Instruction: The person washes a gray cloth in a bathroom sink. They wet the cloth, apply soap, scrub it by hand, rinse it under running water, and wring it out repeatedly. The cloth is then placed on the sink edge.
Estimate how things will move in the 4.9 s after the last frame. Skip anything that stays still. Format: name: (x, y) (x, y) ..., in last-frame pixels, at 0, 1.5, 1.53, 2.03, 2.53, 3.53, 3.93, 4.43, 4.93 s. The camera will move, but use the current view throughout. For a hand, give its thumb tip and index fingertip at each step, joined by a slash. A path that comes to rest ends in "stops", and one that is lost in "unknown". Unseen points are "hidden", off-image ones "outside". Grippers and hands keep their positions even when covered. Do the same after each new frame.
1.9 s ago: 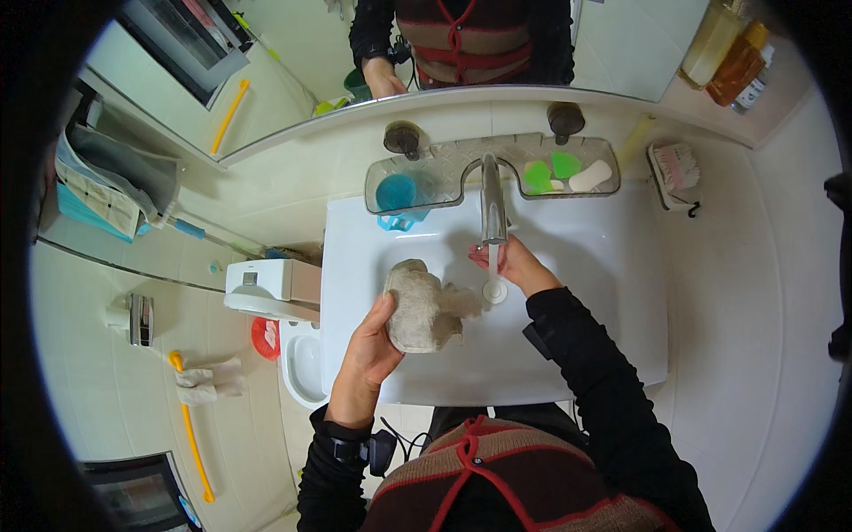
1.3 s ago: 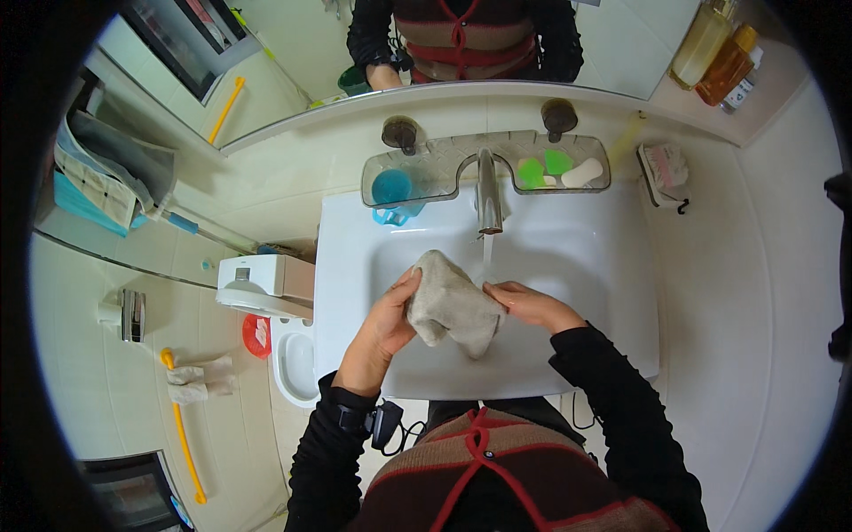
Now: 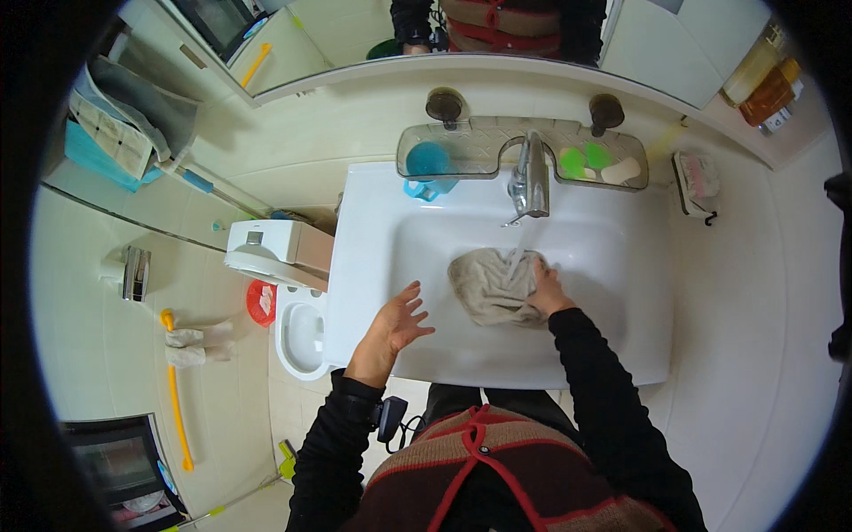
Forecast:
gray cloth: (495, 286) (483, 262) (484, 262) (504, 264) (484, 269) (476, 297) (501, 279) (490, 271) (484, 266)
left hand: (416, 289)/(417, 284) (468, 248)/(489, 254) (473, 250)/(493, 255) (445, 253)/(461, 264) (451, 294)/(456, 297) (481, 290)/(483, 273) (485, 258)/(500, 259) (481, 245)/(501, 250) (476, 255)/(495, 257)
right hand: (525, 296)/(533, 261) (466, 280)/(475, 265) (473, 271)/(479, 260) (557, 243)/(547, 249) (550, 285)/(547, 282) (468, 298)/(471, 288) (508, 257)/(497, 256) (487, 276)/(488, 261) (484, 270)/(489, 264)

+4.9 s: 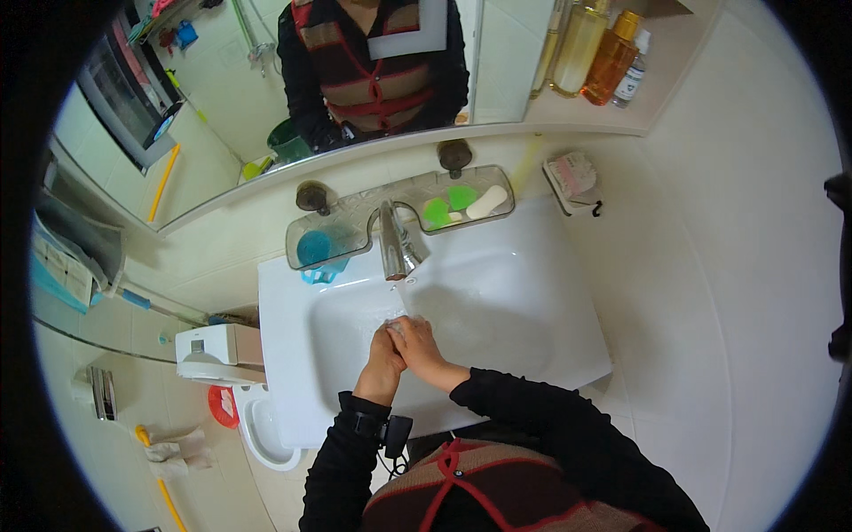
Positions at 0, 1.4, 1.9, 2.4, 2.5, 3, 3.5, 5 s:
gray cloth: (395, 326) (370, 359) (361, 363) (362, 344) (355, 351) (355, 376) (316, 381) (324, 390)
green soap piece: (435, 211) (435, 211) (435, 211) (435, 211) (435, 211) (435, 211) (435, 211) (407, 313)
left hand: (389, 318)/(406, 315) (324, 343)/(343, 327) (322, 349)/(351, 338) (323, 357)/(334, 346) (318, 363)/(331, 354) (327, 360)/(348, 344) (294, 373)/(309, 350) (285, 381)/(305, 360)
right hand: (392, 330)/(397, 324) (380, 359)/(379, 348) (378, 314)/(371, 315) (361, 310)/(347, 306) (353, 313)/(338, 306) (346, 332)/(347, 307) (447, 227)/(447, 225) (404, 311)/(405, 306)

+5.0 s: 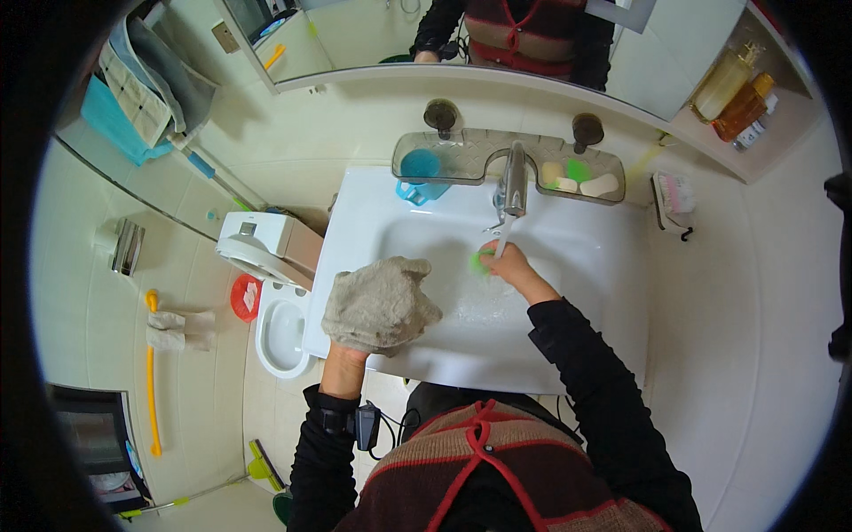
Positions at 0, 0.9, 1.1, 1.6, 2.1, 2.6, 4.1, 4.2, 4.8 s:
gray cloth: (379, 305) (371, 294) (375, 292) (388, 281) (364, 250) (379, 263) (396, 270) stops
green soap piece: (481, 262) (510, 231) (508, 231) (469, 248) (370, 247) (351, 257) hidden hidden hidden
left hand: (342, 282)/(372, 268) (403, 292)/(396, 261) (410, 291)/(402, 255) (421, 282)/(417, 251) (376, 226)/(384, 204) (313, 243)/(339, 223) (410, 264)/(423, 259) (411, 267)/(423, 262) (396, 261)/(417, 254)
right hand: (479, 259)/(480, 256) (500, 226)/(507, 226) (496, 222)/(503, 224) (448, 250)/(448, 246) (391, 325)/(392, 318) (443, 247)/(427, 236) (395, 265)/(403, 254) (390, 266)/(398, 255) (386, 267)/(409, 249)

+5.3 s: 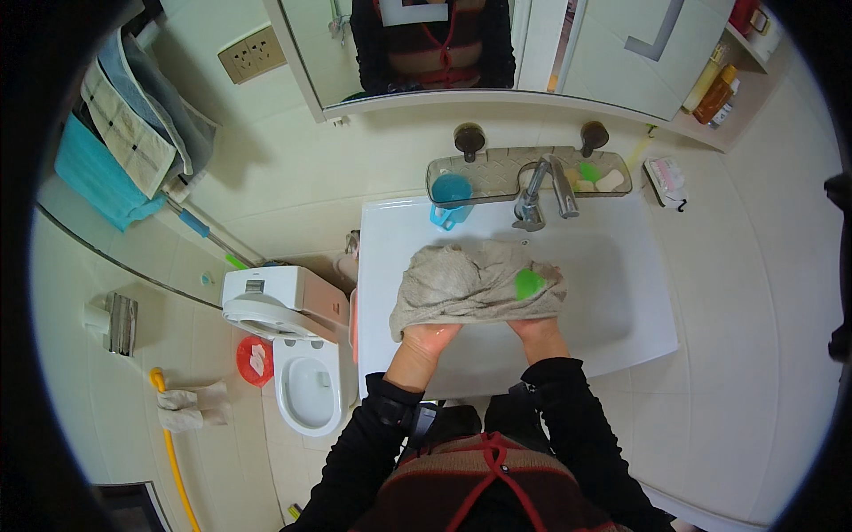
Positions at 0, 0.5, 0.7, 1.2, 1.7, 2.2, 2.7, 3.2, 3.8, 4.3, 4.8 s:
gray cloth: (475, 285) (477, 289) (476, 290) (482, 305) (473, 309) (475, 290) (466, 309) (476, 301) (468, 309) (469, 299) (477, 304)
green soap piece: (528, 283) (540, 284) (551, 288) (548, 297) (501, 302) (504, 297) (508, 292) (511, 286) (477, 298) (447, 308) (422, 302)
left hand: (417, 274)/(444, 255) (402, 279)/(424, 264) (402, 274)/(427, 259) (405, 272)/(423, 252) (430, 274)/(457, 260) (460, 279)/(479, 270) (454, 296)/(474, 286) (437, 282)/(462, 266) (461, 293)/(475, 278) (446, 301)/(455, 274) (408, 294)/(418, 263)
right hand: (555, 264)/(510, 249) (560, 269)/(531, 255) (566, 279)/(541, 265) (568, 278)/(545, 269) (511, 273)/(481, 262) (465, 288)/(464, 272) (453, 299)/(462, 281) (535, 260)/(503, 250) (463, 298)/(462, 274) (509, 286)/(489, 264) (571, 269)/(533, 255)

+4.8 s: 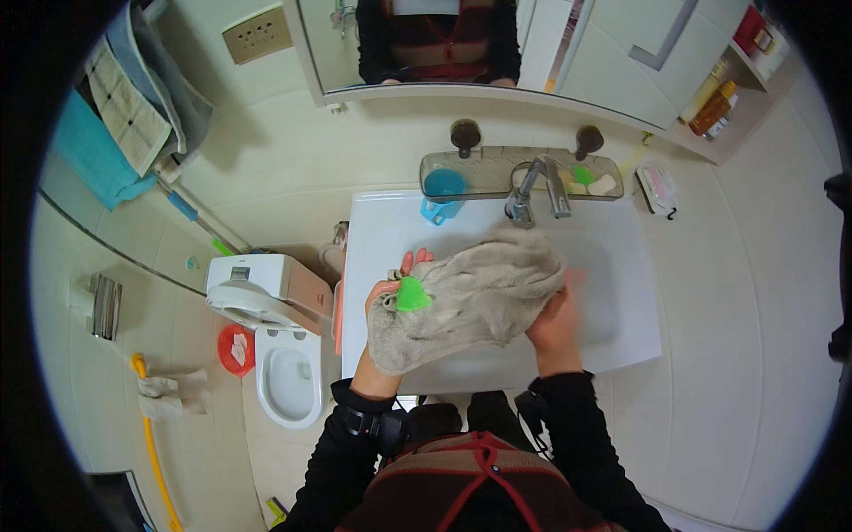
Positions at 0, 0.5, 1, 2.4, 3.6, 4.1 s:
gray cloth: (466, 299) (454, 311) (420, 321) (421, 312) (437, 316) (424, 292)
left hand: (397, 286)/(409, 256) (387, 292)/(399, 270) (407, 273)/(429, 257) (410, 267)/(449, 263) (431, 274)/(462, 263) (415, 270)/(446, 262)
right hand: (562, 269)/(524, 254) (536, 278)/(511, 261) (430, 307)/(428, 276) (423, 309)/(424, 279) (443, 269)/(451, 239) (438, 305)/(440, 287)

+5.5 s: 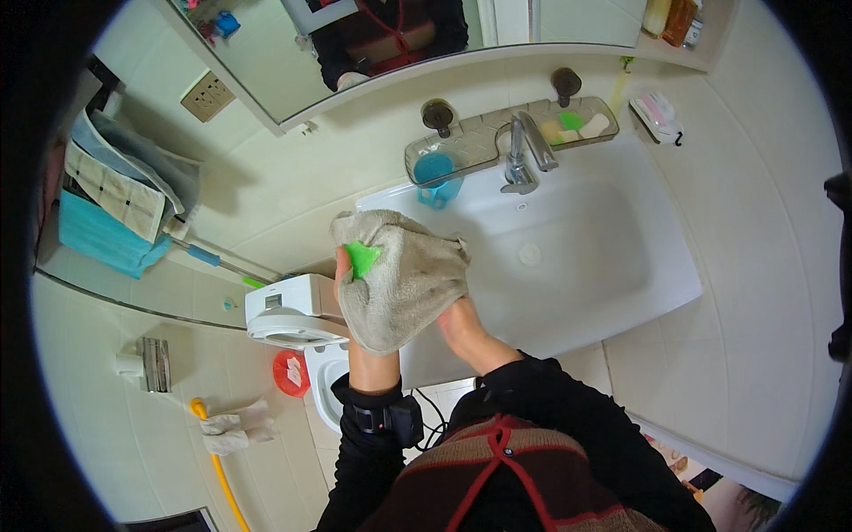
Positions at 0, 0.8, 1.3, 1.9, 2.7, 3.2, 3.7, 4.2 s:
gray cloth: (399, 277) (417, 270) (434, 266) (440, 258) (444, 247) (451, 270) (453, 278) (465, 267)
green soap piece: (361, 258) (374, 265) hidden hidden (505, 224) (514, 257) (511, 270) hidden
left hand: (341, 249)/(381, 230) (348, 255)/(393, 233) (390, 258)/(432, 239) (400, 262)/(434, 246) (359, 268)/(392, 239) (398, 261)/(423, 238) (393, 261)/(425, 242) (436, 261)/(456, 245)
right hand: (443, 272)/(432, 264) (475, 242)/(451, 229) (425, 308)/(415, 280) (433, 293)/(433, 276) (523, 206)/(496, 192) (522, 239)/(492, 228) (519, 258)/(494, 250) (450, 263)/(453, 237)

